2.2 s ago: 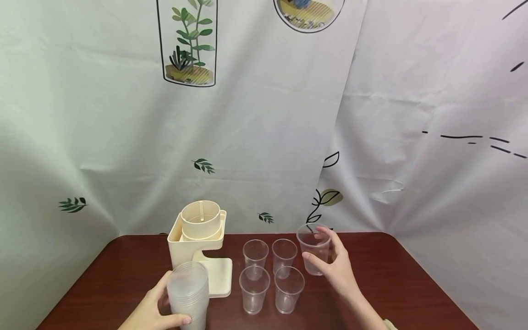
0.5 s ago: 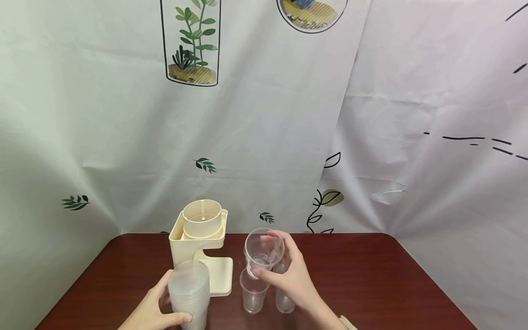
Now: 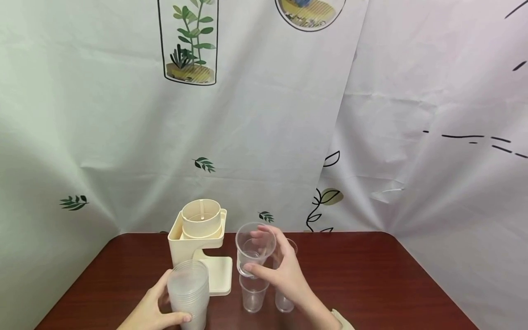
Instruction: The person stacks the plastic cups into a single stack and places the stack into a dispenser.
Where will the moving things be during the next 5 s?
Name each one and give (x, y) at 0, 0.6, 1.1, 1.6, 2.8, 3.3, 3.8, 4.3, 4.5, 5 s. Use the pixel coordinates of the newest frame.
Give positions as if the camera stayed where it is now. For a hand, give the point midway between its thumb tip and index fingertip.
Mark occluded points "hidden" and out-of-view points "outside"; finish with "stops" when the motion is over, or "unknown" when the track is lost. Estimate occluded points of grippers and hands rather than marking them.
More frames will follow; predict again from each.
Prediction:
clear plastic cup: (254, 249) (242, 245) (230, 243) (216, 245) (194, 263) (190, 271) (187, 282) stops
right hand: (247, 249) (234, 244) (221, 241) (209, 244) (187, 263) (185, 269) (183, 276) (185, 273) stops

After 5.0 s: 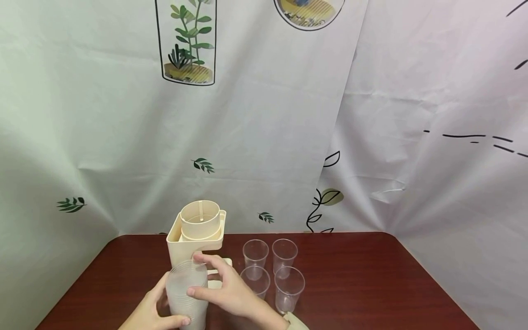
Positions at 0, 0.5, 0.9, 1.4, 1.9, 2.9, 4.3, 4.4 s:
right hand: (186, 276) (188, 274) (203, 271) (233, 272) (266, 268) (295, 283) (285, 288) (284, 289)

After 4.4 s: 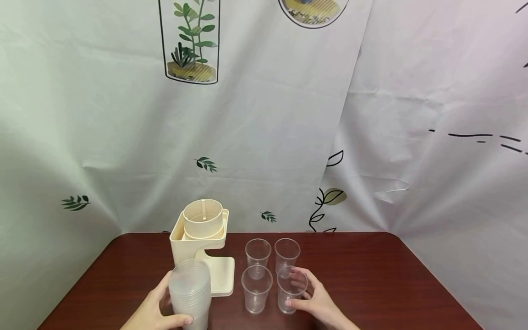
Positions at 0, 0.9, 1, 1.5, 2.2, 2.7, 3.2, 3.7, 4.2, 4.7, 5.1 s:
clear plastic cup: (291, 290) (293, 292) (294, 291) (296, 285) (301, 270) (285, 267) (264, 264) (248, 264) (234, 263) (223, 265) (215, 267)
right hand: (287, 288) (287, 291) (288, 290) (289, 285) (294, 269) (277, 267) (258, 262) (240, 263) (226, 261) (214, 263) (205, 264)

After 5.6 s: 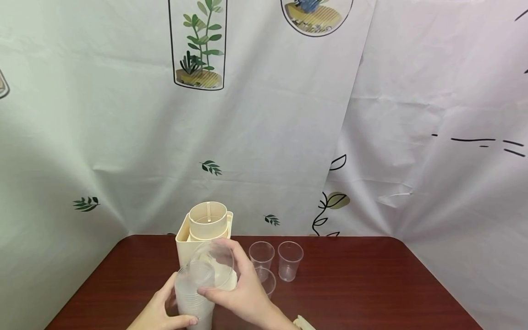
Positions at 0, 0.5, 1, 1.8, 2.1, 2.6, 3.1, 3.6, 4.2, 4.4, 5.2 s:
clear plastic cup: (211, 268) (205, 271) (203, 270) (201, 268) (198, 272) (194, 280) stops
right hand: (201, 269) (195, 274) (193, 271) (199, 261) (194, 267) (191, 273) (192, 275) (195, 273) (196, 276) (196, 275) (212, 271)

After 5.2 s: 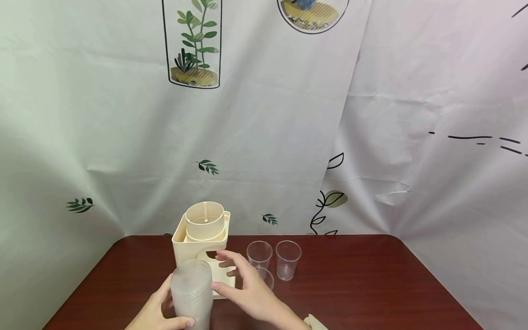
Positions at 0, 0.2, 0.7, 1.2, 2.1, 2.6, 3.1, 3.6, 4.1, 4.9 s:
right hand: (209, 272) (220, 271) (248, 270) (273, 260) (289, 255) (286, 257) (285, 259) (282, 259) stops

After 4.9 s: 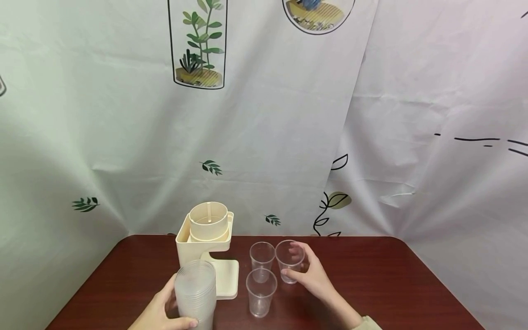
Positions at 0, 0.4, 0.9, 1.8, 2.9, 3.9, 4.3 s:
clear plastic cup: (290, 261) (289, 258) (283, 253) (267, 248) (238, 253) (221, 250) (211, 254)
right hand: (283, 260) (281, 256) (276, 251) (261, 246) (235, 252) (219, 245) (214, 247)

